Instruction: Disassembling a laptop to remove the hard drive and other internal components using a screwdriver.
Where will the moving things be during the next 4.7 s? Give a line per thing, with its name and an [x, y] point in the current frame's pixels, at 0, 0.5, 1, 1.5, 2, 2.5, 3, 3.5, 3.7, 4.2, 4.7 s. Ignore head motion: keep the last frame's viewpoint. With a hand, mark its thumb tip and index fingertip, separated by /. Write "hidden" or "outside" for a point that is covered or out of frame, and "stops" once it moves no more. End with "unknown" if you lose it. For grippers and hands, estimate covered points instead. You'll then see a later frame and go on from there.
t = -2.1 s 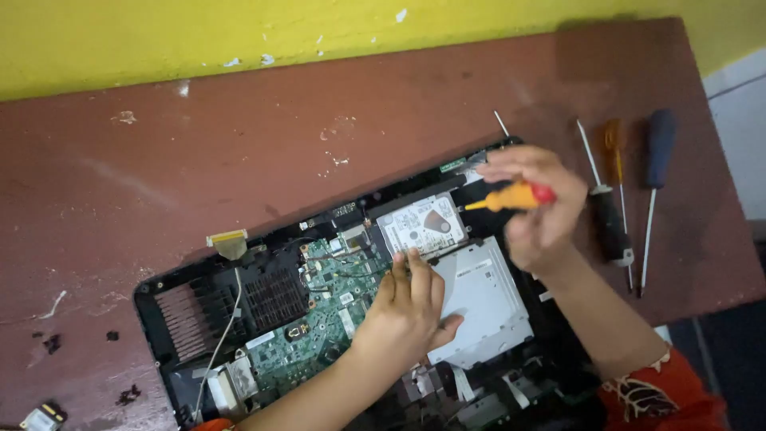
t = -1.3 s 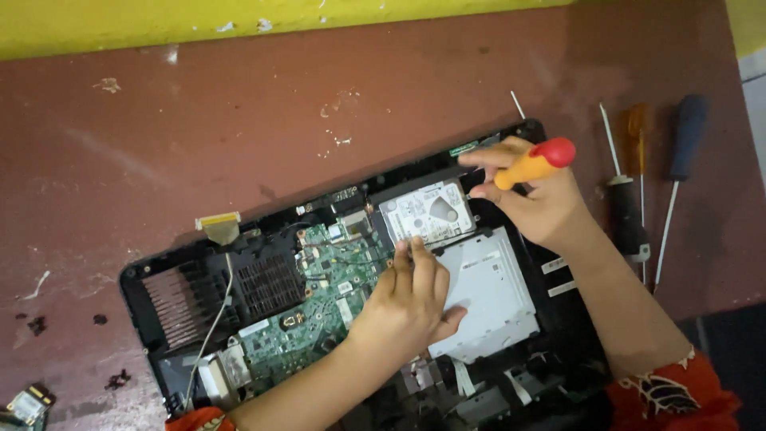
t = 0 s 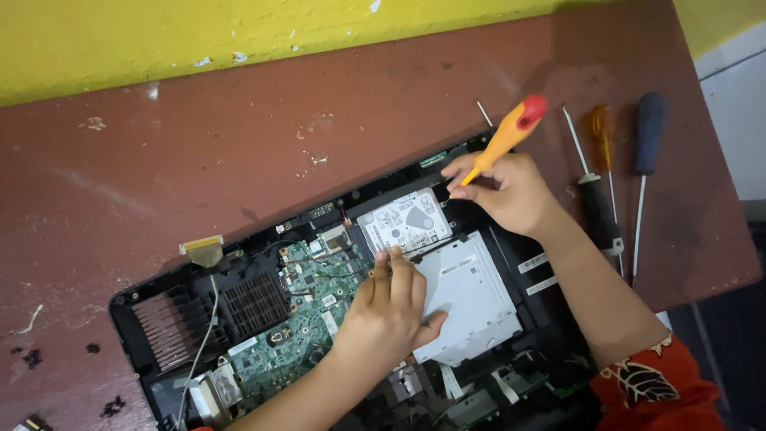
orange screwdriver with red cap: [503, 140] [504, 125] [499, 135] [503, 185] [498, 209] [481, 167] [507, 158] [504, 137] [507, 135] [506, 140] [511, 141]
right hand: [453, 189]/[447, 174] [462, 182]/[467, 152] [453, 187]/[464, 166] [458, 204]/[445, 199] [439, 213]/[427, 210] [452, 198]/[449, 195] [459, 188]/[454, 168] [463, 181]/[467, 163] [462, 178]/[470, 160] [463, 180]/[468, 167] [467, 179]/[472, 167]

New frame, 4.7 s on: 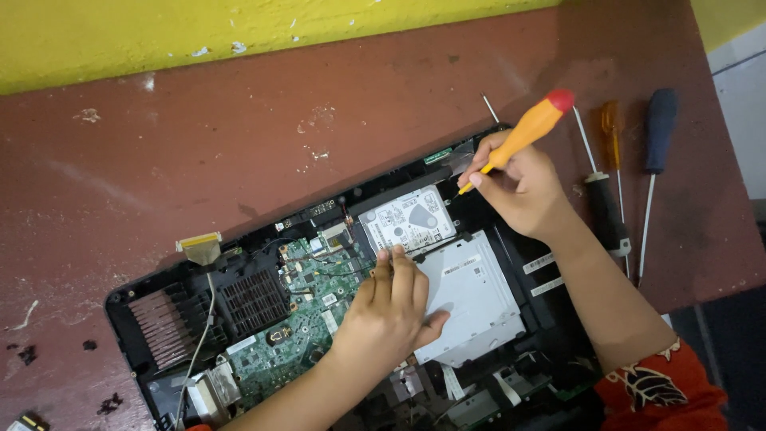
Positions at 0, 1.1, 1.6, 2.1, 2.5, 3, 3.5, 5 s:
orange screwdriver with red cap: [519, 138] [541, 127] [600, 152] outside outside outside outside [570, 237]
open black laptop chassis: [372, 348] [372, 348] [372, 348] [372, 348] [372, 348] [372, 348] [372, 348] [398, 351]
left hand: [451, 308]/[406, 260] [451, 310]/[404, 261] [420, 331]/[414, 281] outside outside [56, 395]/[42, 407] [68, 362]/[73, 376] outside
right hand: [473, 176]/[478, 164] [481, 168]/[493, 157] [520, 201]/[531, 172] outside outside outside outside [589, 273]/[588, 261]

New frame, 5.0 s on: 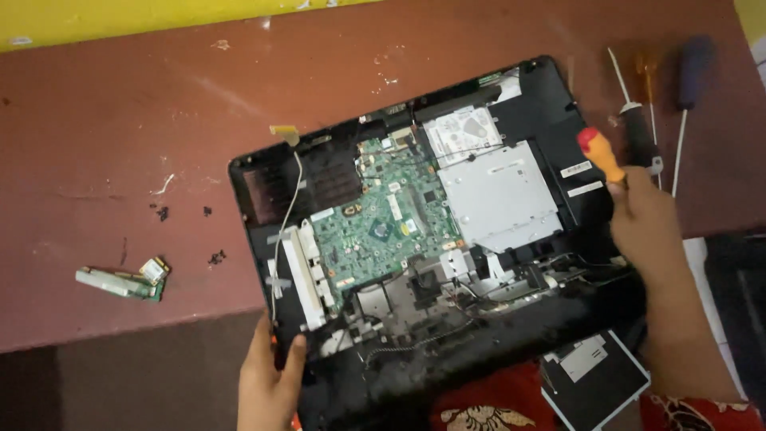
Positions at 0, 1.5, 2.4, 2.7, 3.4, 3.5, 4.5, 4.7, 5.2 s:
orange screwdriver with red cap: [602, 158] [483, 379] [723, 314] [622, 260] [625, 281] [634, 276] [651, 306] [665, 300] [633, 302]
open black laptop chassis: [440, 251] [446, 229] [459, 219] stops
left hand: [299, 331]/[269, 308] [369, 349]/[333, 310] [381, 376]/[355, 373] [482, 345]/[456, 326] [622, 317]/[623, 265] [633, 290]/[685, 248] [684, 314]/[676, 302] [722, 336]/[665, 280] [710, 327]/[634, 287]
right hand: [618, 189]/[618, 181] [514, 406]/[499, 415] [655, 337]/[667, 339] [595, 278]/[583, 273] [607, 288]/[596, 280] [609, 290]/[612, 289] [630, 311]/[603, 312] [663, 327]/[644, 300] [607, 300]/[608, 290]

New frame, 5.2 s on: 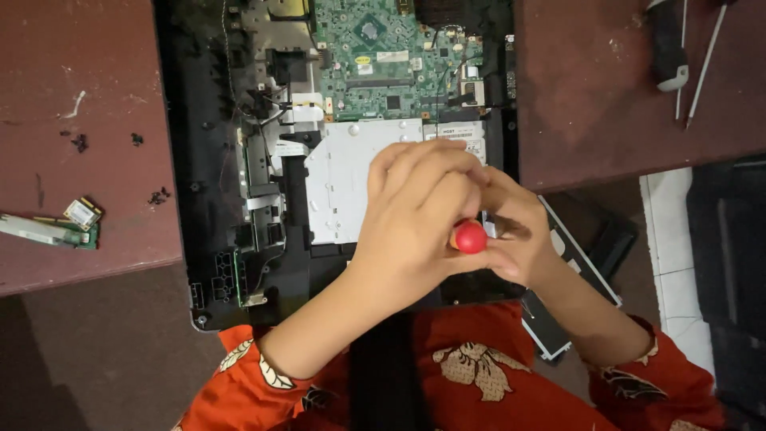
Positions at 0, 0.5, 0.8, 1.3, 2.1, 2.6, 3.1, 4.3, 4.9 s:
orange screwdriver with red cap: [467, 236] [480, 235] [486, 220] [481, 213] [514, 210] [486, 227] [479, 223] [543, 168] [506, 203]
left hand: [516, 269]/[461, 214] [503, 261]/[501, 219] [472, 244]/[477, 176] [386, 258]/[405, 250] [420, 273]/[419, 254] [422, 274]/[418, 253] [434, 283]/[418, 254] stops
right hand: [449, 233]/[462, 226] [442, 225]/[423, 206] [458, 231]/[457, 213] [450, 222]/[446, 202] [470, 213]/[479, 180] [451, 237]/[456, 219] [441, 231]/[454, 220] [487, 198]/[493, 173] [469, 217]/[453, 210]

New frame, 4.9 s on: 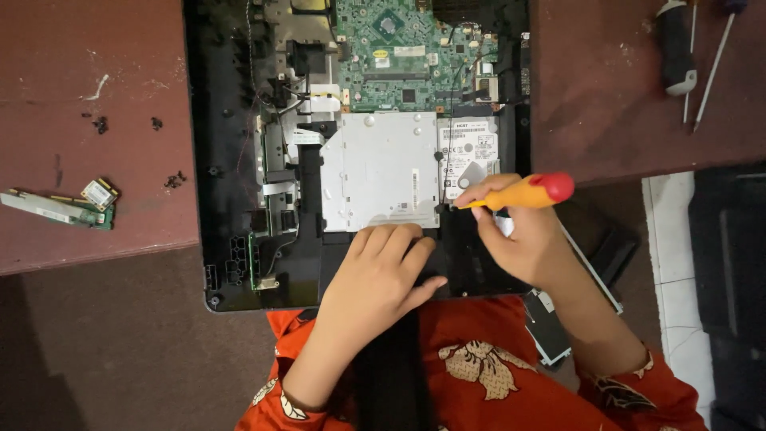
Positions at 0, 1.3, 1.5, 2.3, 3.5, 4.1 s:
orange screwdriver with red cap: [517, 195] [532, 197] [534, 205] [568, 204] [559, 245] [484, 297]
left hand: [443, 278]/[425, 245] [436, 276]/[432, 254] [441, 269]/[438, 254] [437, 263]/[437, 254] [438, 267]/[432, 242] [263, 246]/[288, 257]
right hand: [479, 208]/[464, 201] [486, 207]/[483, 199] [483, 210]/[487, 210] [502, 212]/[496, 207] [498, 241]/[490, 239] [418, 303]/[412, 296]

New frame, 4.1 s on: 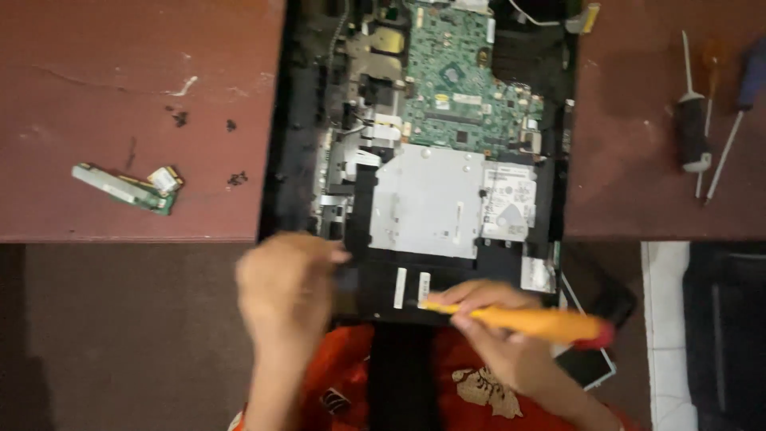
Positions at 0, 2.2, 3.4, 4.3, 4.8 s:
orange screwdriver with red cap: [522, 321] [219, 215] [728, 282] [760, 130] [760, 130]
open black laptop chassis: [419, 138] [419, 138] [493, 148] [488, 156] [470, 161]
thin black wire: [493, 188] [493, 188] [493, 188] [493, 188] [522, 79]
left hand: [319, 247]/[342, 259] [165, 9]/outside [431, 255]/[418, 242] [417, 204]/[419, 175] [309, 123]/[281, 76]
right hand: [456, 320]/[454, 311] [265, 252]/[250, 256] [681, 319]/[686, 312] [668, 165]/[673, 145] [518, 86]/[516, 89]

